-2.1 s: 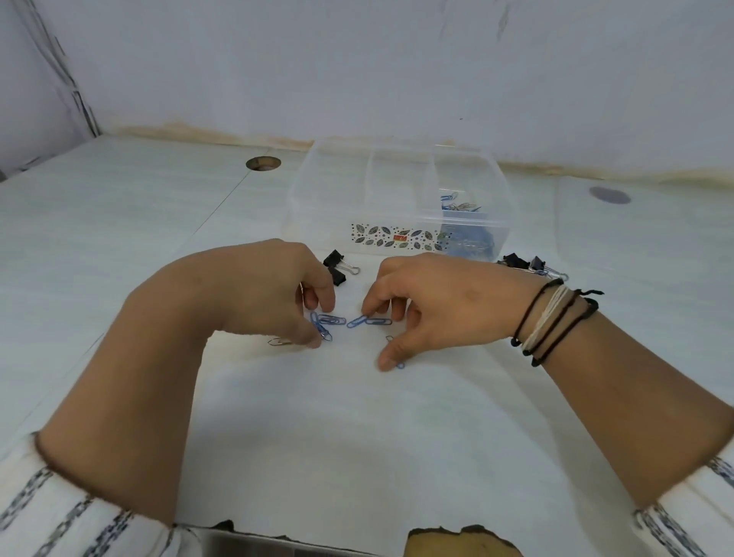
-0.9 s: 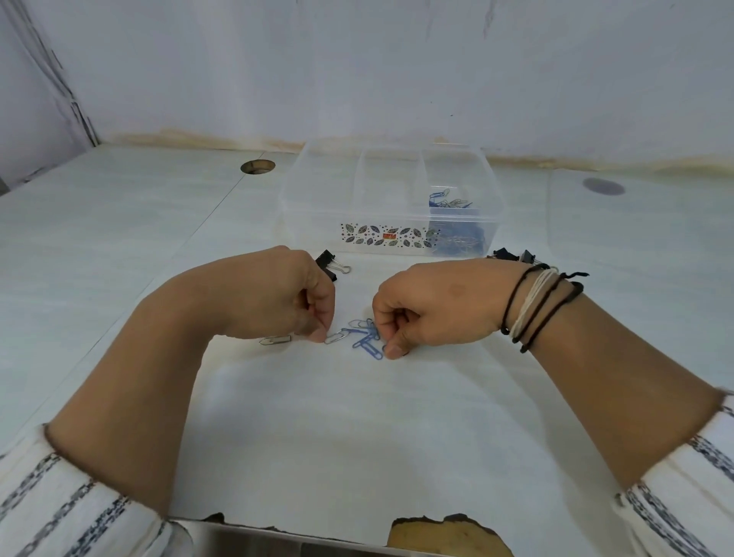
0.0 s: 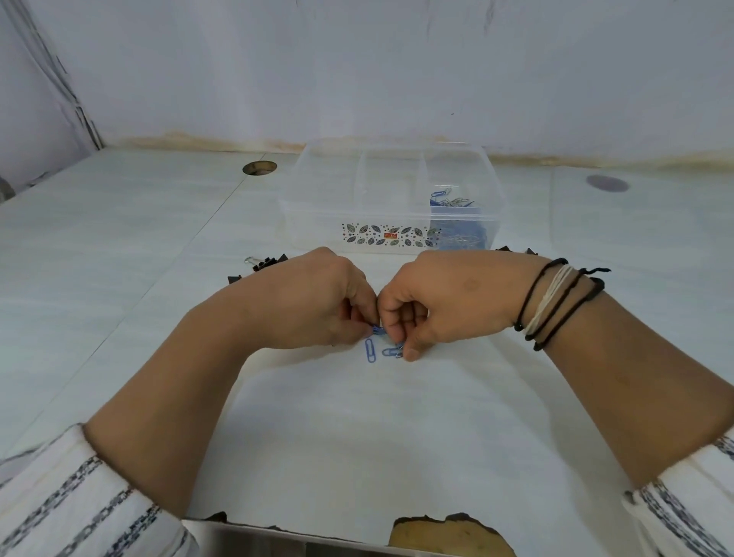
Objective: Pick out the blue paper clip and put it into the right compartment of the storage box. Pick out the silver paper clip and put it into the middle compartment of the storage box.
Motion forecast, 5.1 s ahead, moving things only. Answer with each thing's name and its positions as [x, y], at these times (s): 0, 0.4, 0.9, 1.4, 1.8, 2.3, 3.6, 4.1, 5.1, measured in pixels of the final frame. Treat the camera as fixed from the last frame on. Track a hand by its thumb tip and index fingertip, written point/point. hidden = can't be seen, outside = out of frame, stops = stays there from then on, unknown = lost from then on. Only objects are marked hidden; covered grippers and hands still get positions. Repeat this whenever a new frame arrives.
small bunch of blue paper clips: [375, 328] [394, 282] [470, 171] hidden hidden hidden hidden hidden hidden
small bunch of blue paper clips: [399, 343] [428, 294] [472, 176] hidden hidden hidden hidden hidden hidden
blue paper clip: [370, 350] [370, 350] [370, 350] [370, 350] [368, 350] [379, 320] hidden hidden hidden
blue paper clip: hidden [312, 332] [312, 332] [312, 332] [316, 331] [308, 306] hidden hidden hidden
silver paper clip: [278, 340] [278, 340] [278, 340] [278, 340] [278, 340] [278, 340] [349, 243] hidden hidden
left hand: [368, 330]/[380, 329] [378, 289]/[385, 285] [465, 157]/[456, 145] [346, 280]/[332, 282] [321, 335]/[319, 317] [307, 307]/[308, 307] [348, 251]/[337, 259] [455, 152]/[444, 157] [362, 198]/[364, 205]
right hand: [397, 355]/[395, 340] [433, 300]/[435, 291] [478, 168]/[472, 164] [390, 325]/[392, 307] [372, 356]/[355, 340] [390, 318]/[396, 321] [448, 211]/[452, 215] [505, 160]/[494, 162] [537, 267]/[528, 265]

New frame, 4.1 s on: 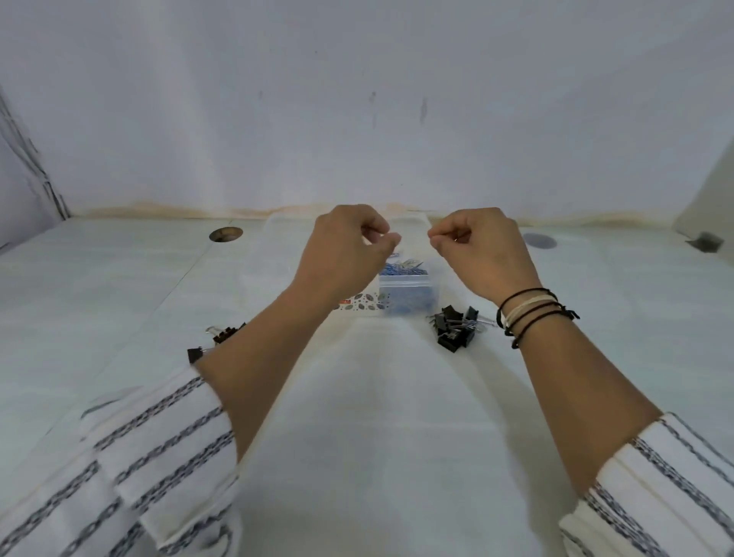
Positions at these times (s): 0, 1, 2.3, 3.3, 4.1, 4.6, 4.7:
black binder clip: hidden [423, 329] [377, 324] [366, 333] [361, 328] [351, 315] [356, 323]
left hand: [394, 232]/[386, 235] [314, 274]/[316, 279] [372, 332]/[370, 325] [368, 342]/[365, 336] [374, 332]/[363, 320] [360, 327]/[367, 307] [358, 335]/[379, 316]
right hand: [438, 236]/[429, 237] [476, 325]/[468, 324] [434, 329]/[427, 328] [432, 329]/[431, 324] [422, 239]/[418, 238] [425, 360]/[436, 346] [423, 358]/[435, 347]

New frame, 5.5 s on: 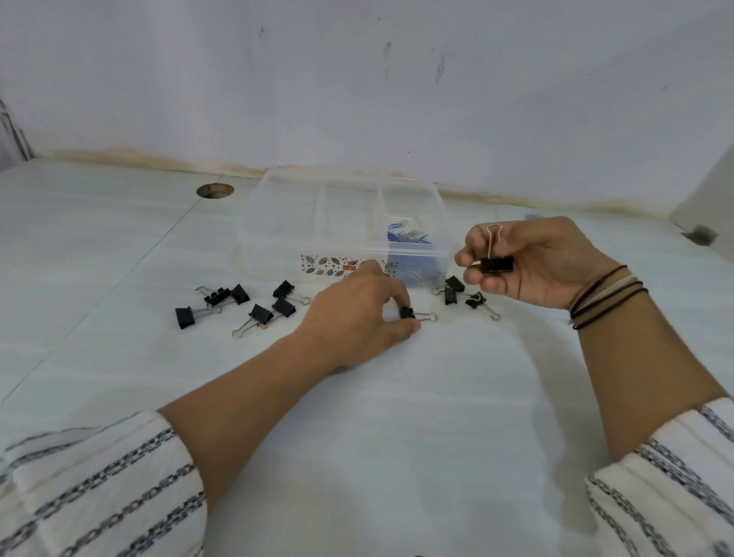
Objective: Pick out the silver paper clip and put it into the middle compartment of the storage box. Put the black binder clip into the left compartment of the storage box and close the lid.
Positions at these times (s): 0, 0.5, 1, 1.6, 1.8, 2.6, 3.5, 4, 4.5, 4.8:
black binder clip: [407, 312] [384, 302] [362, 309] hidden hidden hidden hidden hidden hidden hidden
black binder clip: [454, 284] [454, 284] [454, 284] [454, 284] [460, 290] [407, 244] hidden hidden hidden hidden
black binder clip: [450, 296] [452, 293] [466, 292] hidden hidden hidden hidden hidden hidden hidden
black binder clip: [475, 301] [475, 301] [475, 301] [475, 301] [494, 311] [511, 223] hidden hidden hidden hidden
black binder clip: [185, 317] [185, 317] [185, 317] [185, 317] [185, 317] [185, 317] [185, 317] [185, 317] [184, 284] hidden
black binder clip: [283, 307] [283, 307] [283, 307] [283, 307] [283, 307] [283, 307] [283, 307] [283, 307] [297, 313] [319, 275]
left hand: [420, 322]/[408, 310] [371, 297]/[392, 299] [386, 288]/[363, 296] [437, 289]/[422, 304] [470, 283]/[450, 265] [407, 233]/[418, 253] [307, 165]/[321, 173] [210, 282]/[224, 262] [205, 310]/[201, 286] [155, 269]/[195, 259]
right hand: [491, 255]/[481, 251] [445, 308]/[441, 295] [457, 305]/[460, 290] [467, 300]/[531, 282] [477, 312]/[514, 305] [512, 215]/[500, 228] [373, 176]/[359, 185] [303, 304]/[275, 291] [299, 320]/[299, 300] [322, 285]/[297, 267]

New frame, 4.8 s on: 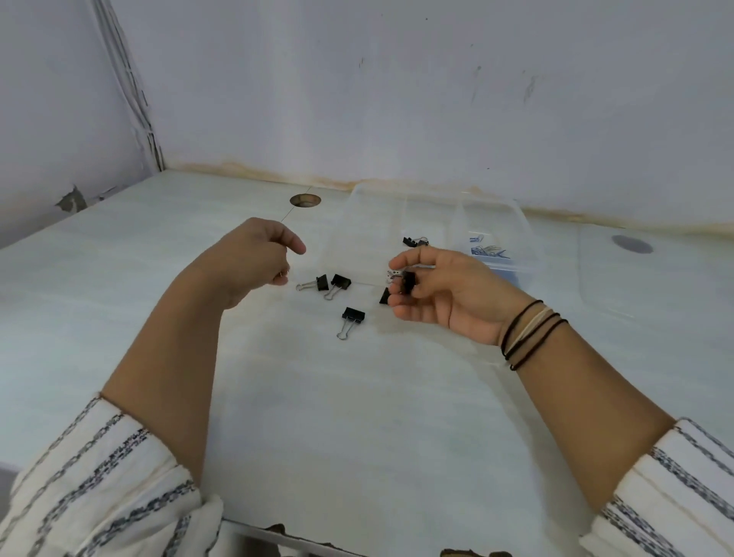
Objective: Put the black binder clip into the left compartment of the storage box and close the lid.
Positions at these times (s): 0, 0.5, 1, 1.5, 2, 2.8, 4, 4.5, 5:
clear plastic storage box: [427, 243] [427, 243] [427, 243] [427, 243] [427, 243] [429, 249] [422, 331] stops
clear plastic lid: [654, 281] [654, 281] [654, 281] [654, 281] [654, 281] [654, 281] [666, 288] [442, 227] [422, 266]
black binder clip: [353, 315] [353, 315] [353, 315] [352, 311] [445, 185] hidden hidden hidden hidden
black binder clip: [408, 281] [419, 287] [431, 293] [381, 310] [474, 220] hidden hidden hidden hidden
black binder clip: [385, 296] [387, 296] [420, 263] hidden hidden hidden hidden hidden hidden
left hand: [269, 265]/[299, 259] [335, 282]/[322, 276] [305, 246]/[302, 263] [333, 270]/[310, 280] [395, 169]/[395, 184] [355, 218]/[345, 214] [458, 272]/[463, 245] [393, 121]/[370, 180] [300, 270]/[280, 296]
right hand: [410, 291]/[389, 272] [378, 304]/[385, 287] [418, 256]/[405, 277] [354, 319]/[339, 303] [437, 202]/[438, 203] [523, 242]/[537, 247] [638, 321]/[624, 312] [624, 296]/[600, 298] [591, 315]/[581, 298]

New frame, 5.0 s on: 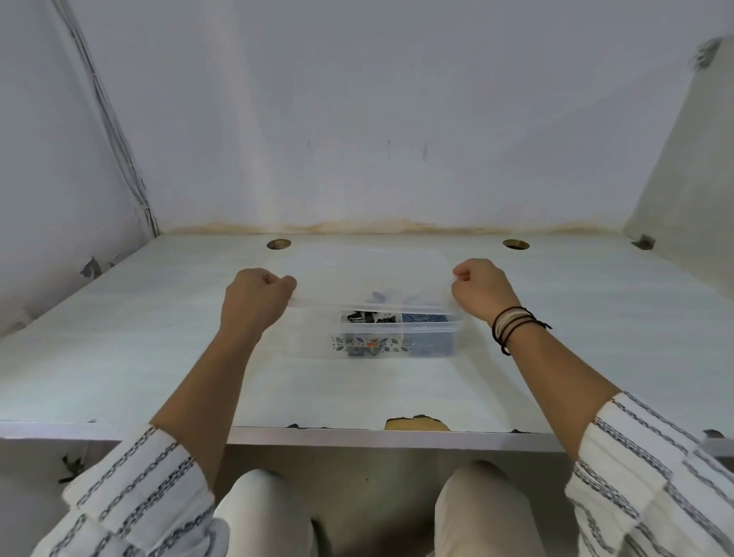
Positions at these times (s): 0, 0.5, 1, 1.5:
left hand: [287, 283]/[278, 298] [308, 274]/[291, 257] [311, 273]/[298, 258] [311, 267]/[300, 254]
right hand: [460, 285]/[458, 278] [432, 277]/[447, 271] [436, 276]/[459, 259] [440, 275]/[446, 282]

